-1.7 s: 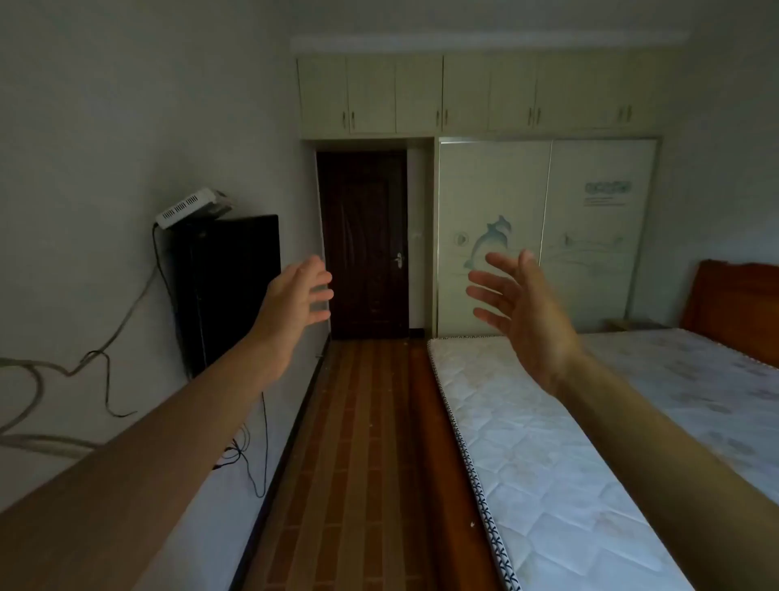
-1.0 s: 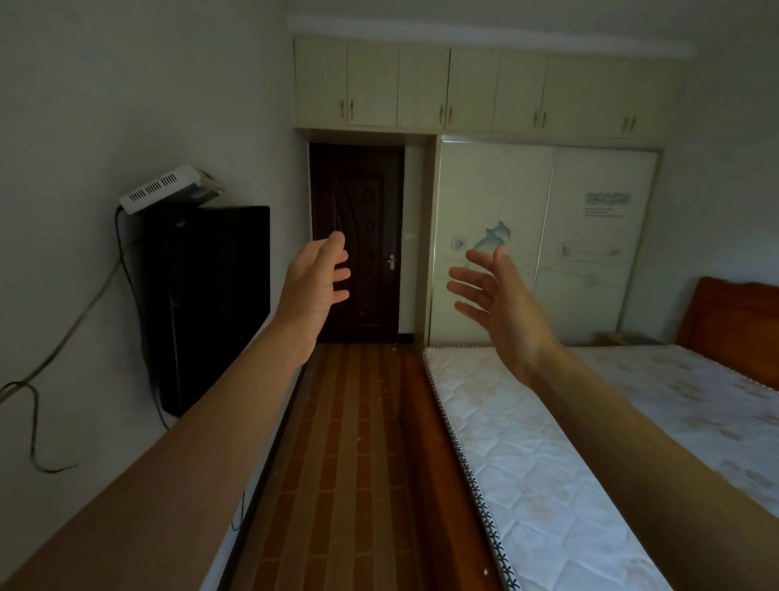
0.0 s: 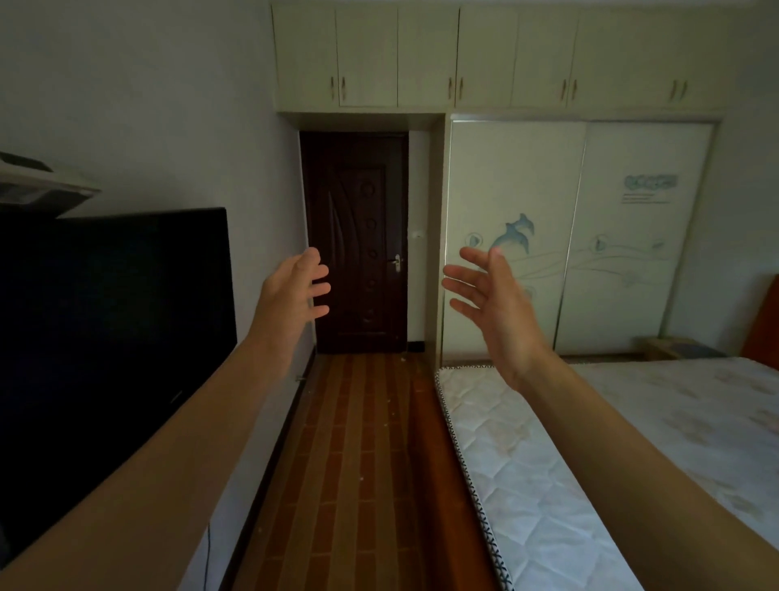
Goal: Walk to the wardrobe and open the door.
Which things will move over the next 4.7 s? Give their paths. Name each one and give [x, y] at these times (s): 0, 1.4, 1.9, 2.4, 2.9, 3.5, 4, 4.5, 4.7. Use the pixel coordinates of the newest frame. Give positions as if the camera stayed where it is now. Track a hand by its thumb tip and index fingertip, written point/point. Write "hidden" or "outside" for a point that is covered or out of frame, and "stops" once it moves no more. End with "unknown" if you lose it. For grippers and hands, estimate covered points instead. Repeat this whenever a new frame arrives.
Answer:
left hand: [312, 250]/[319, 254] [321, 236]/[325, 240] [352, 225]/[354, 228] [354, 222]/[357, 224] [354, 216]/[359, 218] [377, 214]/[381, 215] [399, 213]/[403, 214] [416, 210]/[421, 210] [426, 212]/[433, 212]
right hand: [496, 248]/[459, 249] [388, 231]/[377, 235] [409, 222]/[399, 224] [403, 221]/[396, 224] [392, 214]/[387, 216] [409, 209]/[404, 211] [424, 212]/[422, 213] [436, 210]/[435, 212] [443, 210]/[443, 211]

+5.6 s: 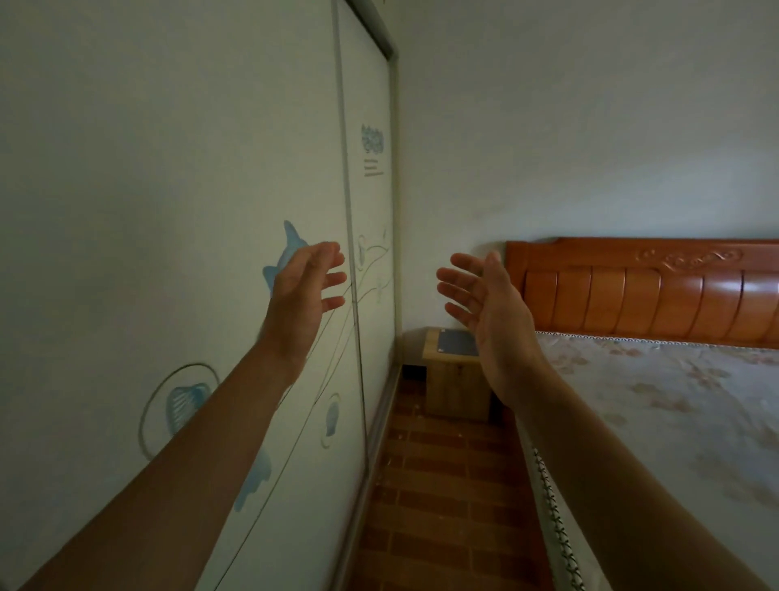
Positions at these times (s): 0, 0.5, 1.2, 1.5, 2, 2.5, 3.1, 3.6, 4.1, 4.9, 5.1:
white sliding wardrobe door with dolphins: [207, 262] [207, 262] [207, 262] [207, 262] [207, 262] [298, 193] [304, 202] [323, 194] [334, 194] [346, 194] [349, 192]
left hand: [322, 249]/[334, 245] [358, 218]/[366, 216] [365, 208]/[369, 210] [375, 198]/[374, 198] [367, 193]/[361, 188] [360, 199]/[350, 186] [368, 200]/[358, 185] [375, 199]/[367, 185] [385, 199]/[375, 184] [397, 189]/[386, 179] [397, 189]/[388, 179]
right hand: [487, 257]/[447, 258] [463, 220]/[437, 224] [428, 204]/[411, 209] [428, 198]/[413, 201] [385, 205]/[380, 196] [348, 214]/[346, 212] [356, 208]/[355, 213] [363, 207]/[365, 210] [372, 201]/[373, 207] [383, 197]/[382, 201] [385, 196]/[383, 199]

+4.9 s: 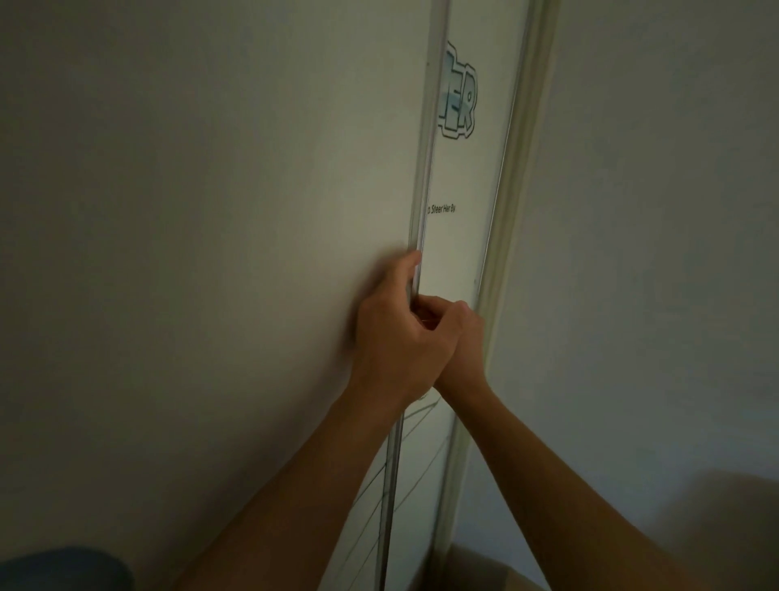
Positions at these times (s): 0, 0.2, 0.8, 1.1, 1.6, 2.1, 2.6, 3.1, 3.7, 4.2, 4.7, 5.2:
white sliding wardrobe door with dolphins: [201, 292] [233, 281] [285, 267] [291, 253] [318, 251] [347, 244] [348, 252] [230, 287] stops
left hand: [461, 304]/[424, 248] [472, 293]/[440, 241] [497, 279]/[475, 235] [492, 276]/[484, 232] [507, 275]/[494, 239] [512, 267]/[501, 237] [520, 257]/[506, 240] [528, 239]/[511, 237] [541, 260]/[519, 247] [451, 279]/[436, 268] [366, 396]/[308, 371] unknown
right hand: [408, 310]/[402, 321] [425, 299]/[418, 309] [457, 281]/[456, 295] [471, 278]/[467, 282] [497, 281]/[496, 267] [513, 271]/[502, 269] [519, 263]/[501, 268] [546, 250]/[521, 252] [604, 247]/[554, 251] [519, 247]/[468, 254] [416, 291]/[344, 312] unknown

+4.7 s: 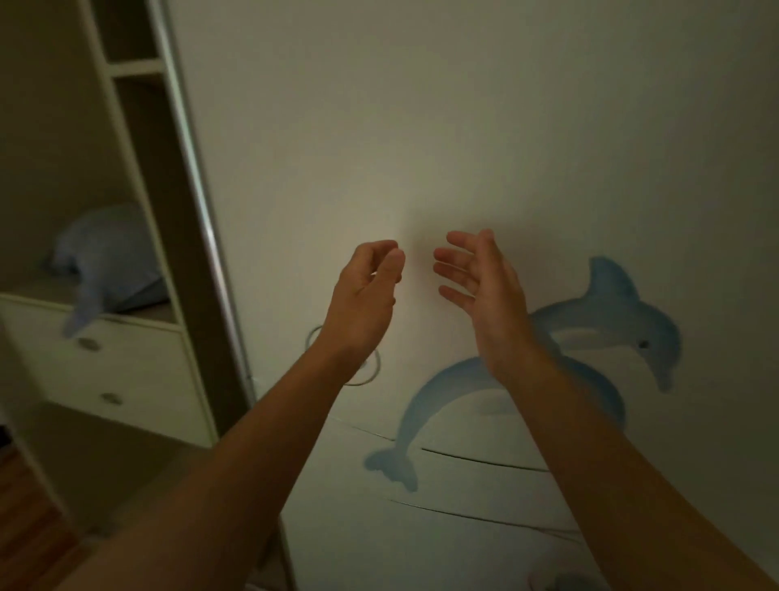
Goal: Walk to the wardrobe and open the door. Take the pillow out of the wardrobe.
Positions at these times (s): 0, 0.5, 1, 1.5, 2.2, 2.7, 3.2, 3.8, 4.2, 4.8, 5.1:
blue-grey checked pillow: [112, 258] [112, 258] [112, 258] [112, 258] [112, 258] [112, 258] [112, 258] [112, 258] [114, 243] [95, 235] [69, 227]
left hand: [394, 249]/[399, 242] [129, 262]/[153, 256] outside outside outside outside [38, 202]/[49, 203] [101, 216]/[104, 221] [114, 232]/[102, 231] [94, 226]/[96, 227] [79, 213]/[81, 213]
right hand: [484, 233]/[448, 235] [230, 234]/[203, 239] [6, 250]/[11, 252] [54, 212]/[33, 217] [56, 206]/[42, 213] [30, 193]/[24, 199] [78, 175]/[75, 180] [129, 208]/[144, 208] [148, 224]/[165, 229] [144, 204]/[146, 216] [134, 194]/[135, 210]

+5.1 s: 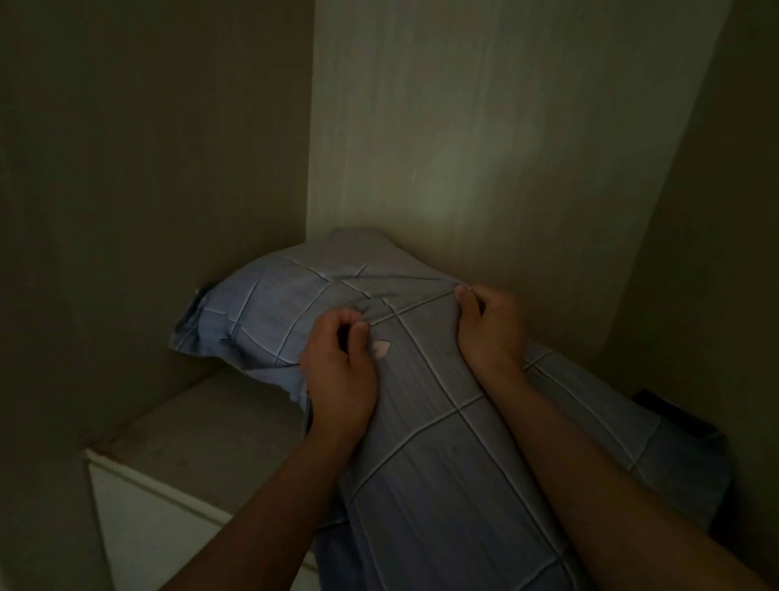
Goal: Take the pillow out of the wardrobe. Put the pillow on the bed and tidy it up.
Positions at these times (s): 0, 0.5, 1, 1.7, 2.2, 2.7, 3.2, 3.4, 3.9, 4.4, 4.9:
blue-grey checked pillow: [432, 408] [369, 456] [331, 518] outside hidden hidden hidden hidden hidden hidden hidden
left hand: [358, 322]/[364, 324] [331, 278]/[334, 280] [302, 358]/[284, 352] [279, 421]/[267, 454] outside/[32, 556] unknown
right hand: [464, 286]/[466, 323] [478, 288]/[477, 337] [424, 357]/[424, 402] [445, 412]/[458, 431] [490, 474]/[455, 529] unknown

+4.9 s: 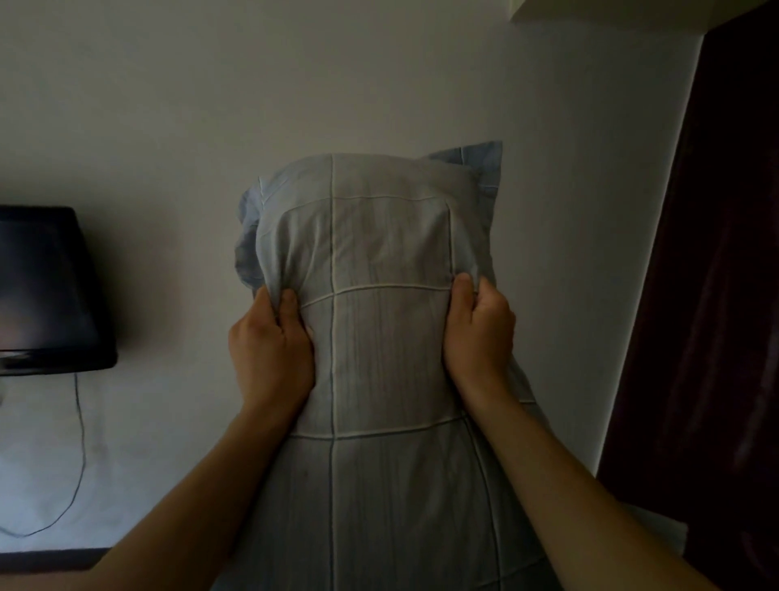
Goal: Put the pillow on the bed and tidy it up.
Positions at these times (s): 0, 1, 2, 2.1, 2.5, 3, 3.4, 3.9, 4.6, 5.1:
blue-grey checked pillow: [377, 384] [280, 300] [98, 285] [76, 288] outside outside outside outside outside outside
left hand: [284, 289]/[284, 322] [217, 255]/[220, 271] [2, 243]/[6, 257] outside outside outside outside outside outside outside
right hand: [466, 273]/[462, 310] [320, 243]/[320, 262] [133, 229]/[134, 245] [111, 230]/[111, 246] [12, 236]/[12, 254] outside outside outside outside outside

